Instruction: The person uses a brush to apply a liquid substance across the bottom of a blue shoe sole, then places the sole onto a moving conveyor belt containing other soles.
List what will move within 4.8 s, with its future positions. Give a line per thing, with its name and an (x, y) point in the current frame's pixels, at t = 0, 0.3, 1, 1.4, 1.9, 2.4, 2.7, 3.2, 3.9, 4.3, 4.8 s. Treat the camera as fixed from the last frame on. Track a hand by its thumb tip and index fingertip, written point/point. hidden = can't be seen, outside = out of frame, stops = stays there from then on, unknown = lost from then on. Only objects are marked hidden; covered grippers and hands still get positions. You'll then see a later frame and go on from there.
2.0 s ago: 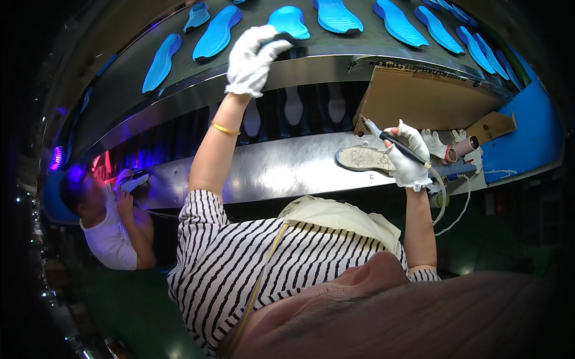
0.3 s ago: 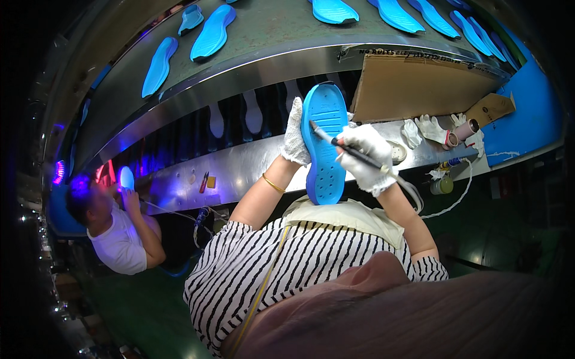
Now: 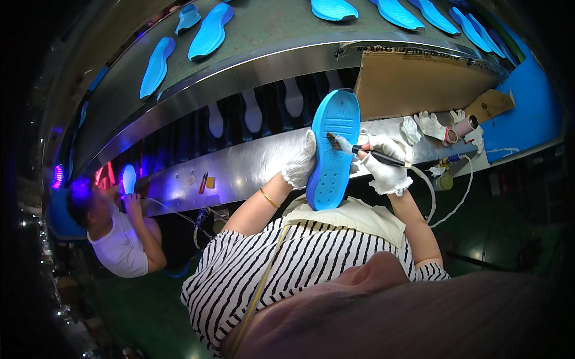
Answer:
blue shoe sole: (333, 149) (324, 121) (302, 95) (343, 104) (341, 116) (331, 94) (311, 134) (350, 138) (340, 121) (353, 112) (341, 86)
black-handled brush with feed tube: (367, 153) (366, 147) (365, 148) (373, 156) (363, 152) (386, 144) (389, 135) (378, 138) (364, 162) (386, 138) (360, 160)
left hand: (301, 126)/(344, 131) (283, 109)/(346, 107) (257, 100)/(329, 75) (318, 88)/(355, 88) (350, 87)/(356, 84) (316, 66)/(341, 76) (305, 98)/(336, 109) (330, 107)/(361, 110) (310, 93)/(350, 96) (316, 106)/(359, 108) (303, 90)/(351, 83)
right hand: (358, 157)/(362, 152) (357, 150)/(361, 146) (359, 156)/(363, 148) (361, 164)/(361, 160) (357, 158)/(357, 155) (379, 152)/(380, 146) (383, 138)/(390, 128) (371, 138)/(375, 128) (359, 167)/(359, 154) (377, 144)/(379, 136) (356, 163)/(358, 155)

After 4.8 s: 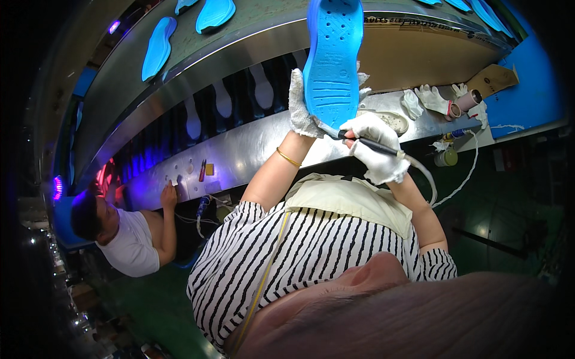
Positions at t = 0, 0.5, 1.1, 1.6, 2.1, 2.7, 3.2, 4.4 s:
blue shoe sole: (332, 61) (335, 56) (358, 69) (368, 98) (366, 98) (354, 79) (351, 82) (336, 60)
black-handled brush with feed tube: (358, 139) (369, 125) (361, 132) (368, 124) (391, 127) (371, 118) (362, 110) (404, 112)
left hand: (291, 69)/(344, 58) (289, 56)/(346, 51) (318, 49)/(354, 61) (355, 71)/(368, 85) (348, 67)/(364, 82) (318, 65)/(364, 71) (316, 72)/(357, 74) (297, 48)/(341, 49)
right hand: (354, 142)/(355, 134) (364, 134)/(365, 128) (359, 139)/(356, 132) (362, 135)/(361, 129) (384, 135)/(382, 127) (362, 120)/(363, 109) (359, 109)/(362, 100) (402, 117)/(401, 110)

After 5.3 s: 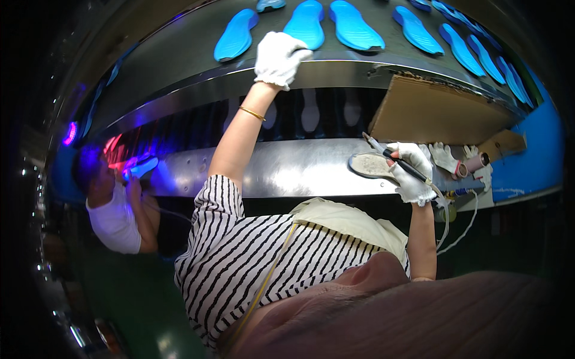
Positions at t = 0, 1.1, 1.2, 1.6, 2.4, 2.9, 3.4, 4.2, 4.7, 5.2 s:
blue shoe sole: (305, 26) (360, 170) (366, 168) (365, 166) (364, 145) (351, 116) (370, 122) (368, 136) (348, 94) (371, 160)
black-handled brush with feed tube: (395, 159) (398, 131) (385, 143) (369, 173) (383, 183) (390, 176) (381, 177) (388, 177) (407, 159) (414, 153)
left hand: (308, 52)/(301, 48) (332, 118)/(373, 124) (330, 118)/(372, 126) (324, 114)/(361, 122) (319, 121)/(367, 133) (293, 111)/(364, 96) (330, 114)/(380, 110) (377, 110)/(377, 112) (306, 78)/(354, 84) (352, 135)/(379, 144)
right hand: (389, 163)/(394, 156) (388, 137)/(395, 128) (378, 146)/(385, 136) (361, 170)/(367, 161) (370, 182)/(372, 177) (382, 179)/(387, 175) (372, 183)/(372, 178) (380, 180)/(381, 175) (400, 165)/(405, 157) (407, 150)/(413, 144)

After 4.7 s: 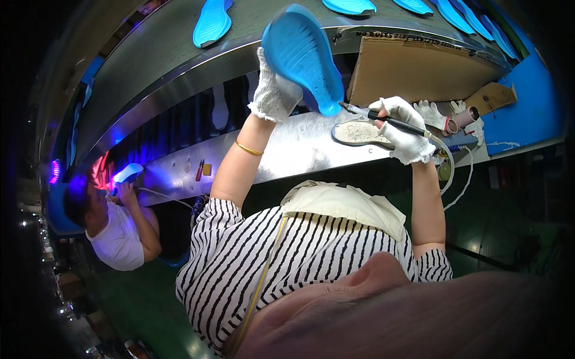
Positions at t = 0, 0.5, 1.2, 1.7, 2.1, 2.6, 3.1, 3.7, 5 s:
blue shoe sole: (305, 61) (341, 125) (343, 117) (335, 104) (347, 97) (335, 73) (337, 70) (356, 93) (363, 114)
black-handled brush with feed tube: (385, 118) (392, 111) (369, 132) (360, 152) (384, 125) (358, 146) (365, 138) (354, 141) (414, 100)
left hand: (265, 52)/(318, 50) (324, 102)/(354, 107) (313, 86)/(353, 89) (299, 76)/(343, 77) (304, 87)/(357, 90) (299, 76)/(345, 70) (300, 67)/(349, 66) (332, 67)/(355, 82) (340, 88)/(369, 106)
right hand: (378, 125)/(381, 117) (384, 109)/(389, 103) (358, 135)/(362, 125) (352, 154)/(353, 144) (374, 128)/(376, 122) (352, 148)/(354, 142) (359, 145)/(361, 139) (351, 149)/(349, 142) (406, 102)/(406, 97)

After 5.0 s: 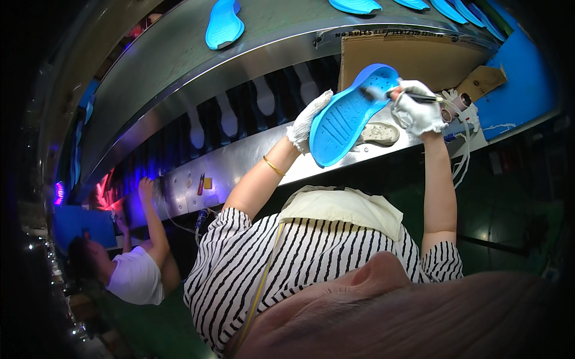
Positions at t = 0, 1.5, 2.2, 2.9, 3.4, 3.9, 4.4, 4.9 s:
blue shoe sole: (350, 115) (278, 6) outside stops
blue shoe sole: (224, 24) (224, 24) (225, 13) (236, 15) (225, 107) (306, 137) (315, 134) (302, 143)
black-handled brush with feed tube: (402, 95) (388, 101) (379, 110) (383, 112) (375, 108) (351, 99) (335, 116) (331, 151)
left hand: (328, 91)/(358, 106) (253, 14)/(299, 2) (280, 30)/outside (243, 43)/(237, 29) (138, 68)/(160, 80) (265, 97)/(313, 90) (275, 100)/(316, 94) (260, 113)/(308, 109)
right hand: (394, 98)/(394, 92) (384, 103)/(391, 96) (375, 113)/(380, 106) (376, 114)/(381, 104) (368, 111)/(374, 97) (345, 101)/(348, 89) (329, 122)/(329, 111) (326, 156)/(325, 147)

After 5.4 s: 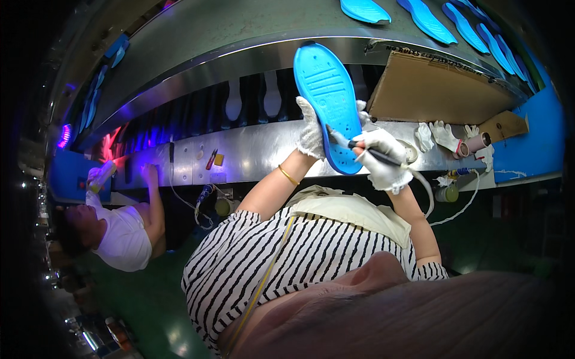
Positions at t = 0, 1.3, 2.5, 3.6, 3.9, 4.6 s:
blue shoe sole: (330, 108) (362, 109) (344, 131) (354, 114) (369, 106) (361, 77)
black-handled brush with feed tube: (363, 148) (377, 157) (397, 129) (389, 139) (397, 137) (381, 149)
left hand: (289, 99)/(356, 99) (370, 81)/(373, 88) (330, 100)/(358, 106) (318, 83)/(370, 90) (329, 92)/(378, 99) (322, 73)/(372, 75)
right hand: (356, 153)/(362, 147) (368, 161)/(369, 159) (392, 128)/(397, 121) (380, 143)/(382, 133) (388, 140)/(391, 133) (376, 152)/(379, 146)

